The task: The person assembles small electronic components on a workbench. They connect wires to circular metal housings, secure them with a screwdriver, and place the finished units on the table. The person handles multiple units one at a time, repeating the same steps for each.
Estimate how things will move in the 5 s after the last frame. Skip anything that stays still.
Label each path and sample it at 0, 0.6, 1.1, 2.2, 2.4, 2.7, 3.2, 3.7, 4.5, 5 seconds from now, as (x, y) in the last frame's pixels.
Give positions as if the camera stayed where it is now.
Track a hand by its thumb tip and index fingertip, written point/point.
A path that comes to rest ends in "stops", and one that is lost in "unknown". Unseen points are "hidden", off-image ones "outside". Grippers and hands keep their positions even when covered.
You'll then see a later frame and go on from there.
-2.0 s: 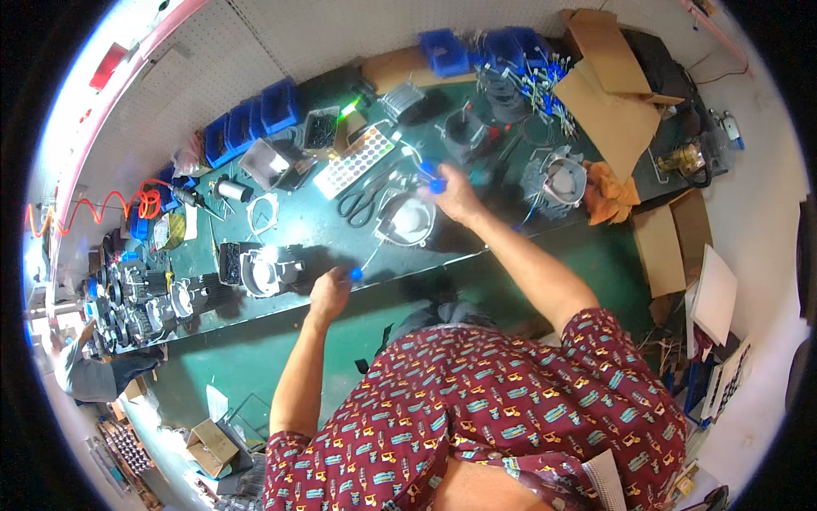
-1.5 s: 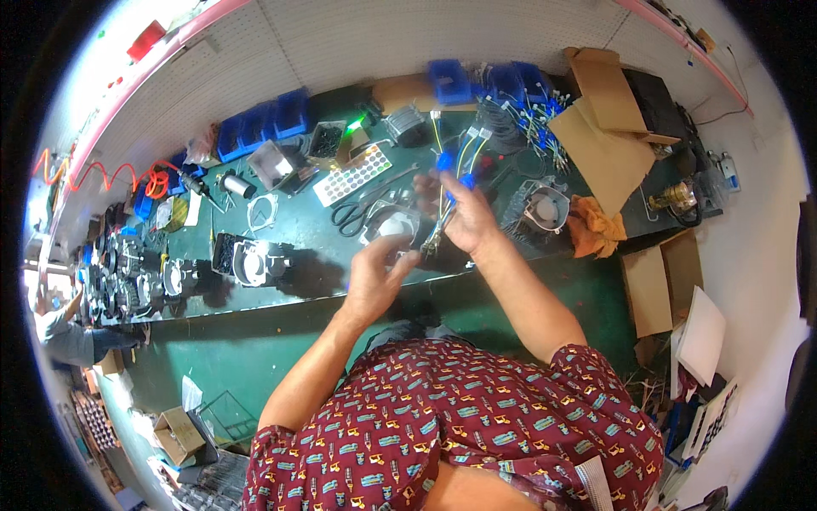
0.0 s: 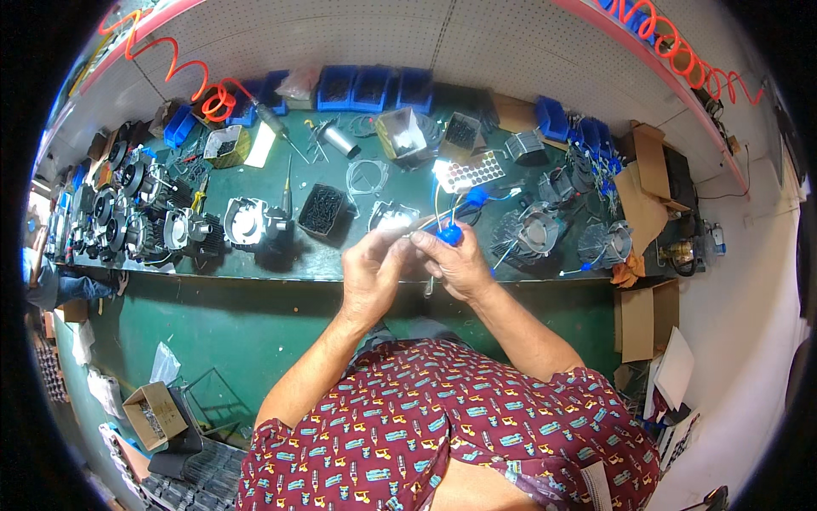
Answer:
wire with blue connector: (451, 235) hidden hidden (363, 245) (365, 241) (355, 265) (368, 239) (369, 244) (355, 253) (365, 251)
wire with blue connector: (460, 224) (475, 220) (421, 224) (424, 216) stops
wire with blue connector: (476, 198) (475, 220) (421, 224) (424, 216) stops
round finned metal housing: (393, 221) (393, 221) (392, 235) stops
left hand: (408, 240)/(411, 232) (376, 224)/(381, 225) (369, 202)/(374, 197) (354, 260)/(351, 271) (360, 254)/(357, 267) (359, 252)/(359, 262) (366, 257)/(358, 266) (366, 262)/(360, 268) (370, 263)/(362, 272) (370, 264)/(367, 269)
right hand: (419, 236)/(415, 230) (439, 221)/(431, 212) (396, 228)/(389, 219) (411, 226)/(411, 209) (409, 222)/(413, 207) (409, 224)/(411, 208) (408, 222)/(407, 207) stops

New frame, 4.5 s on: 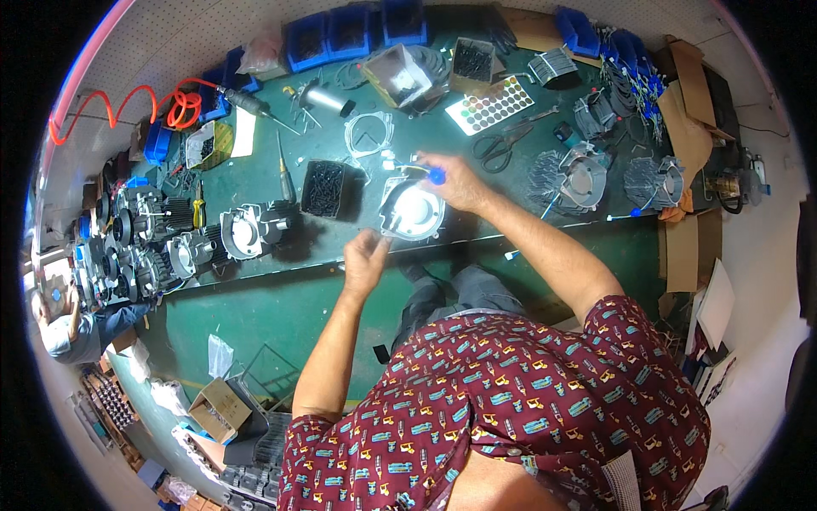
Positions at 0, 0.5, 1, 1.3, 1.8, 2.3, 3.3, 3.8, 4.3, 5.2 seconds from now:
wire with blue connector: (364, 255) (376, 249) (369, 280) (418, 269) (390, 255) (355, 239) (369, 277) stops
wire with blue connector: (437, 175) (436, 173) (436, 173) (436, 172) (437, 170) (439, 168) (457, 142) (457, 167) (456, 192) (331, 232)
wire with blue connector: (437, 175) (436, 173) (436, 173) (436, 172) (437, 170) (439, 168) (478, 122) (446, 183) (474, 175) (314, 248)
left hand: (391, 237)/(383, 248) (390, 238)/(389, 243) (363, 290)/(361, 295) (419, 281)/(418, 286) (390, 260)/(396, 266) (349, 246)/(359, 252) (365, 249)/(356, 232) (385, 235)/(380, 228) (385, 232)/(377, 232) (251, 269)/(258, 259)
right hand: (421, 185)/(418, 166) (420, 183)/(418, 163) (419, 184)/(417, 163) (420, 185)/(415, 162) (420, 183)/(419, 156) (423, 181)/(423, 156) (445, 118)/(436, 124) (430, 170)/(429, 169) (448, 170)/(438, 175) (294, 277)/(287, 244)

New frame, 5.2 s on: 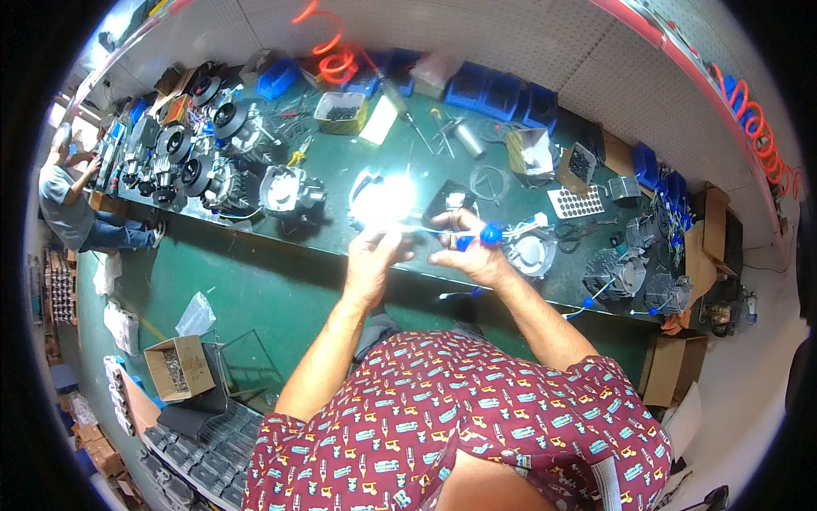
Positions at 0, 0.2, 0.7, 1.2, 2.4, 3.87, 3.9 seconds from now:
wire with blue connector: (489, 235) (455, 270) (409, 271) (391, 216) (335, 228) (340, 274) (341, 275)
wire with blue connector: (466, 241) (439, 217) (404, 214) (405, 220) (424, 220) hidden hidden
left hand: (396, 231)/(402, 227) (361, 216)/(370, 218) (353, 216)/(366, 218) (363, 215)/(366, 222) (335, 230)/(335, 234) (356, 232)/(357, 239) (355, 231)/(356, 238)
right hand: (435, 257)/(435, 229) (424, 225)/(417, 227) (374, 221)/(373, 218) (376, 227)/(377, 226) (404, 218)/(435, 207) (401, 196)/(393, 174) (401, 196)/(393, 174)

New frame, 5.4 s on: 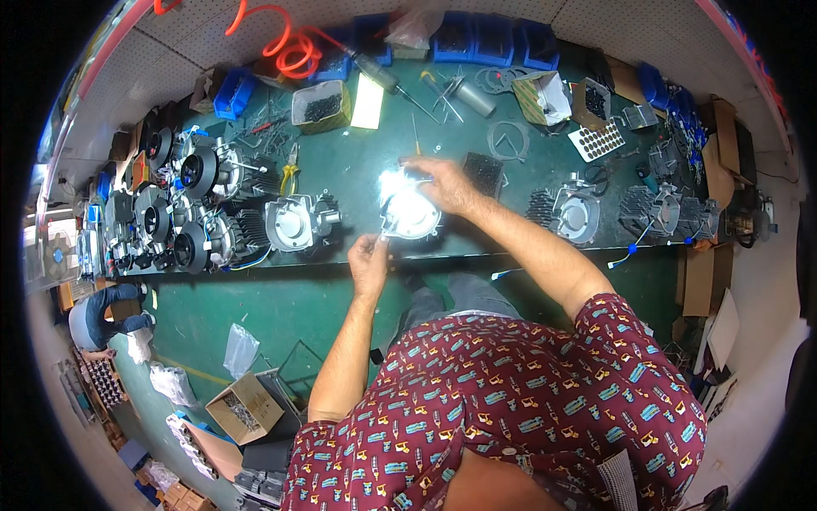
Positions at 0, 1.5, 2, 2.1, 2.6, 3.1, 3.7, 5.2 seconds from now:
wire with blue connector: (379, 249) (356, 249) (342, 242) (402, 248) (383, 266) stops
wire with blue connector: hidden (434, 173) (446, 154) (448, 150) (462, 128) (297, 279) (246, 259) (264, 264)
round finned metal housing: (294, 224) (294, 224) (294, 224) (294, 224) (294, 224) (294, 224) (294, 224) (313, 217)
left hand: (386, 236)/(388, 240) (357, 260)/(364, 262) (339, 254)/(351, 257) (397, 265)/(402, 269) (353, 287)/(346, 274) (260, 250)/(274, 233) (246, 269)/(264, 265) (264, 268)/(270, 264)
right hand: (421, 186)/(403, 164) (428, 182)/(413, 159) (425, 181)/(413, 158) (424, 179)/(411, 157) (458, 123)/(444, 121) (330, 271)/(307, 225) (242, 239)/(247, 228) (310, 219)/(336, 180)

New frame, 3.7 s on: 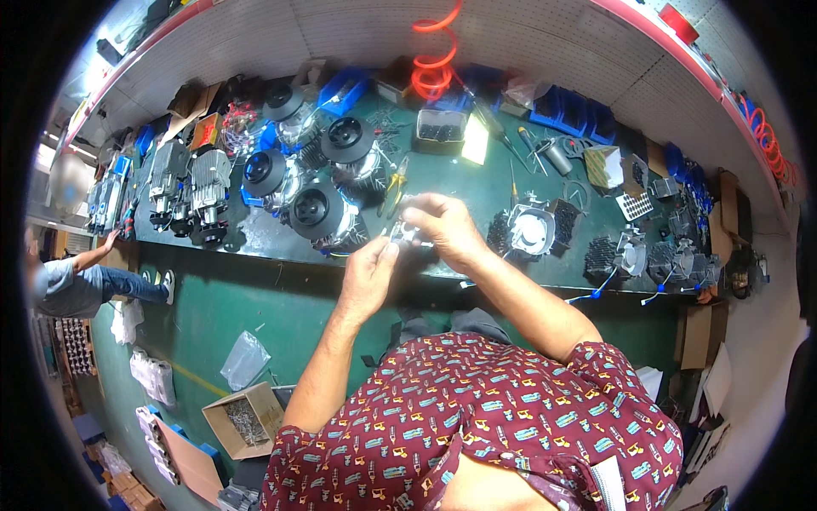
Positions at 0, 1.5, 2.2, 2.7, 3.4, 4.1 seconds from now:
wire with blue connector: (393, 235) (373, 256) (379, 274) (374, 273) (382, 267) (382, 267)
left hand: (394, 244)/(406, 247) (374, 259)/(377, 257) (380, 273)/(381, 276) (375, 274)/(376, 276) (386, 265)/(389, 267) (387, 266)/(389, 267)
right hand: (407, 212)/(400, 205) (436, 222)/(464, 195) (435, 220)/(420, 196) stops

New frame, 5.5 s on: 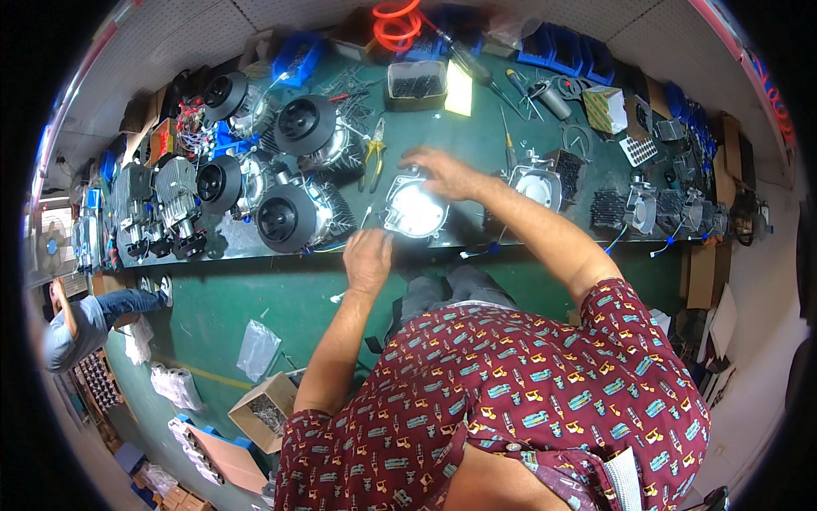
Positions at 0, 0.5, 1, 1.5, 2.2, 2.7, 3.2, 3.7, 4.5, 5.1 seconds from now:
wire with blue connector: (493, 248) (493, 248) (493, 248) (493, 248) (493, 248) (493, 248) (493, 248) (493, 248) (493, 248) (594, 248)
wire with blue connector: (352, 287) (345, 260) (379, 267) (383, 273) (376, 243) (384, 268) (364, 265) (351, 241) (386, 237) (490, 275)
round finned metal housing: (415, 208) (415, 208) (412, 211) (409, 212) (411, 211) (414, 210) (413, 208) (416, 207) (424, 182) (563, 201)
left hand: (389, 233)/(383, 238) (390, 235)/(381, 236) (387, 236)/(383, 241) (381, 234)/(385, 238) (385, 235)/(381, 238) (389, 238)/(390, 240) (368, 277)/(365, 271) (346, 252)/(360, 256) (374, 256)/(372, 248) (569, 224)/(568, 214)
right hand: (424, 188)/(401, 166) (424, 188)/(401, 166) (420, 188)/(397, 169) (409, 193)/(391, 171) (410, 190)/(393, 170) (420, 190)/(400, 170) (419, 187)/(398, 167) (421, 186)/(400, 166) (438, 163)/(435, 131) (619, 267)/(620, 258)

